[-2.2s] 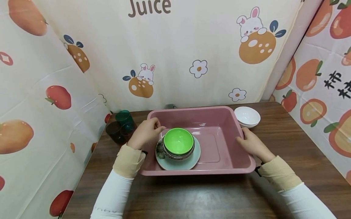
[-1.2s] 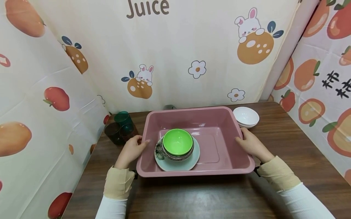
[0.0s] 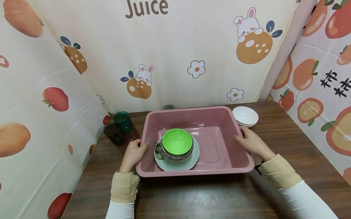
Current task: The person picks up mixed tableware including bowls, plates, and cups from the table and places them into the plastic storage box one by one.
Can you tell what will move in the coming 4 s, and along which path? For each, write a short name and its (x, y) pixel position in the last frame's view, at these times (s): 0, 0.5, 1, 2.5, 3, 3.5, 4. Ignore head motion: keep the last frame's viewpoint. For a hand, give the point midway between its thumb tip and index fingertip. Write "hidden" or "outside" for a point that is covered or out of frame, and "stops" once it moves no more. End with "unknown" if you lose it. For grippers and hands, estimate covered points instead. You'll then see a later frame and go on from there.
white bowl: (245, 115) (245, 115) (245, 115) (245, 115) (250, 111) (244, 103) (227, 111)
right hand: (236, 133) (247, 118) (260, 111) (260, 119) (265, 113) (260, 104) (243, 109)

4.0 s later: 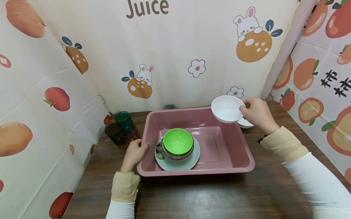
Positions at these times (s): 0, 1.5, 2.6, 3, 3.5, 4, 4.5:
white bowl: (228, 109) (200, 128) (191, 134) (187, 132) (179, 132) (178, 138) (178, 139)
left hand: (146, 146) (161, 124) (177, 131) (172, 129) (165, 130) (165, 134) (165, 135)
right hand: (243, 107) (213, 124) (204, 129) (207, 124) (234, 122) (239, 131) (236, 133)

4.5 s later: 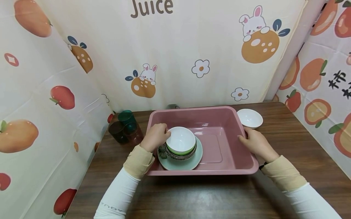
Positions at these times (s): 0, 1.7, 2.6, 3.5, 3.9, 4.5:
left hand: (168, 135) (161, 128) (148, 133) (150, 141) stops
right hand: (240, 135) (240, 133) (241, 131) (240, 131) (261, 111) (263, 117)

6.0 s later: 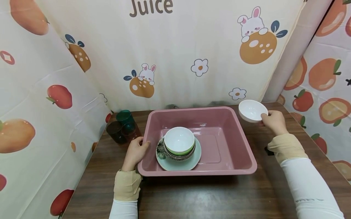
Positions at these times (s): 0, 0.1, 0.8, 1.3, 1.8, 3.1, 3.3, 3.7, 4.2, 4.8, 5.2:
white bowl: (253, 111) (251, 108) (230, 110) (218, 119) (210, 123) (193, 134) (193, 135) (191, 135) (181, 133) (178, 135) (179, 138)
left hand: (148, 142) (148, 142) (147, 142) (147, 141) (138, 127) (179, 133) (177, 134) (174, 134) (167, 133) (165, 135) (166, 136)
right hand: (265, 116) (263, 113) (244, 112) (232, 119) (223, 123) (206, 130) (205, 131) (203, 131) (227, 122) (238, 127) (237, 129)

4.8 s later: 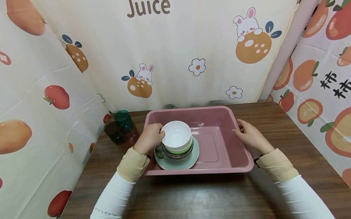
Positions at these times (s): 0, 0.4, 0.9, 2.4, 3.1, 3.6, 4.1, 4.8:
left hand: (163, 134) (164, 135) (164, 135) (130, 120) (123, 133) (125, 133) (127, 134) (126, 130)

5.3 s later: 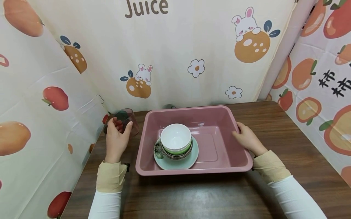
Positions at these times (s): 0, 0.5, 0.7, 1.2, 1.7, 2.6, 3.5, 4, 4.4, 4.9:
translucent pink cup: (128, 122) (136, 119) (141, 119) (160, 122) (180, 128) (183, 139) (198, 120) (209, 113) (210, 117) (210, 123)
left hand: (122, 121) (131, 116) (137, 116) (157, 119) (178, 126) (184, 133) (158, 123) (136, 126) (141, 139) (143, 143)
right hand: (234, 127) (234, 127) (236, 123) (232, 109) (203, 118) (185, 132) (201, 114) (211, 107) (213, 111) (212, 117)

